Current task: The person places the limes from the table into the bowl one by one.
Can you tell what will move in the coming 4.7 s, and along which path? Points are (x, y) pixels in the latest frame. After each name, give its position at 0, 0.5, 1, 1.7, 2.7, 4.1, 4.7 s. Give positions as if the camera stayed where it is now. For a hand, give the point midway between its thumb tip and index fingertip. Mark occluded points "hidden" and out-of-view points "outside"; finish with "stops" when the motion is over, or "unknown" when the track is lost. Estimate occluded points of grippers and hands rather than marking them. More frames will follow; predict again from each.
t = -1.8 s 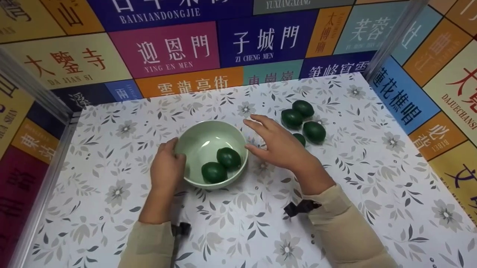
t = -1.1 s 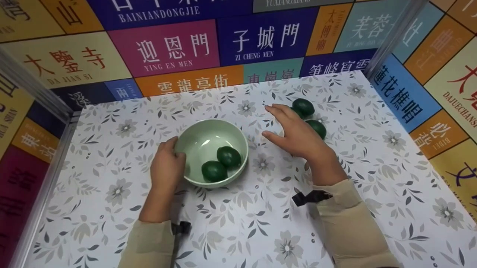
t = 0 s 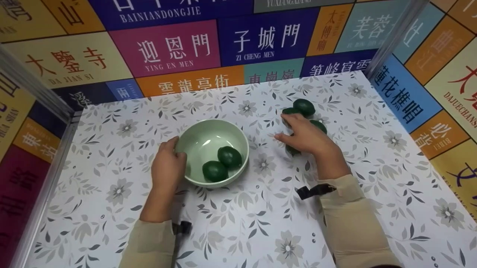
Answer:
right hand: (283, 121) (286, 125) (287, 132) (290, 135) (289, 138) (289, 137) (287, 134)

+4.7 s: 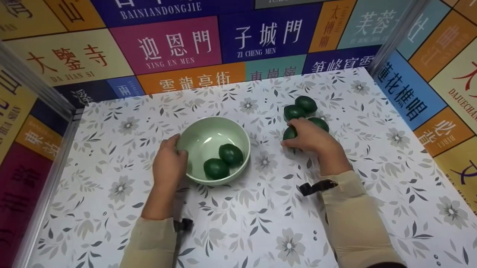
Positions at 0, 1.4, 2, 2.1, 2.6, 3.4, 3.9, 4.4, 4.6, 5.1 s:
dark green lime: (292, 136) (281, 129) (275, 128) (273, 128) (268, 127) (259, 127) (248, 133) (243, 137) (242, 138) (238, 139)
right hand: (289, 131) (278, 123) (272, 122) (271, 122) (265, 122) (256, 121) (246, 130) (242, 134) (240, 135) (237, 137)

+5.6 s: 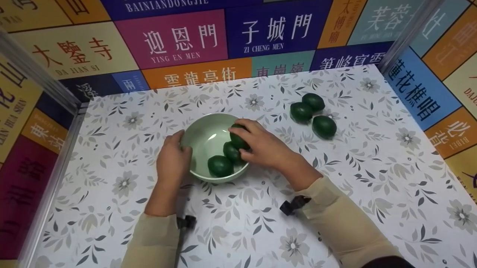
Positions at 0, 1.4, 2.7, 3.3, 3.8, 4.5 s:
dark green lime: (240, 137) (239, 144) (237, 150) stops
right hand: (239, 136) (239, 142) (236, 148) (237, 147) stops

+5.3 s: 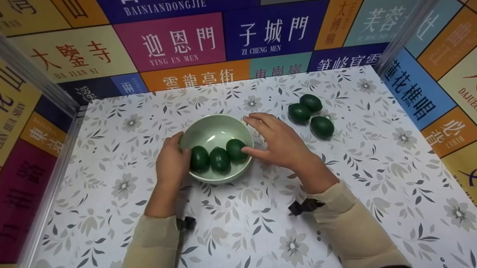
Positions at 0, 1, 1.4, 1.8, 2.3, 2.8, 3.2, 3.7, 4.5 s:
right hand: (248, 130) (269, 112) (282, 105) (296, 99) (305, 100) (314, 105) (316, 111) (316, 117) (317, 119)

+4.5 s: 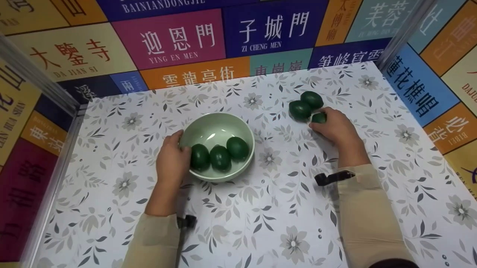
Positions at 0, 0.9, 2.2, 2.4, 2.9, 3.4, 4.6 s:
dark green lime: (321, 121) (321, 121) (321, 118) (320, 117) (317, 116) (312, 114) (295, 115)
right hand: (318, 116) (319, 116) (319, 114) (318, 113) (315, 110) (311, 108) (293, 108)

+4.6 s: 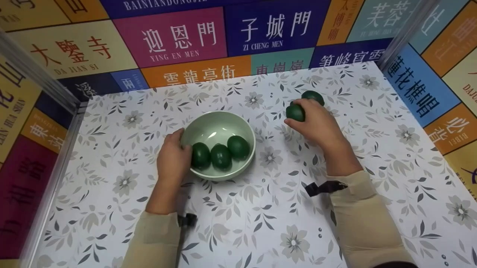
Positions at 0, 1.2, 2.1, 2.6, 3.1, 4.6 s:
dark green lime: (297, 114) (272, 120) (241, 142) (233, 156) (234, 157) (237, 159)
right hand: (294, 107) (270, 113) (239, 136) (230, 151) (230, 154) (232, 160)

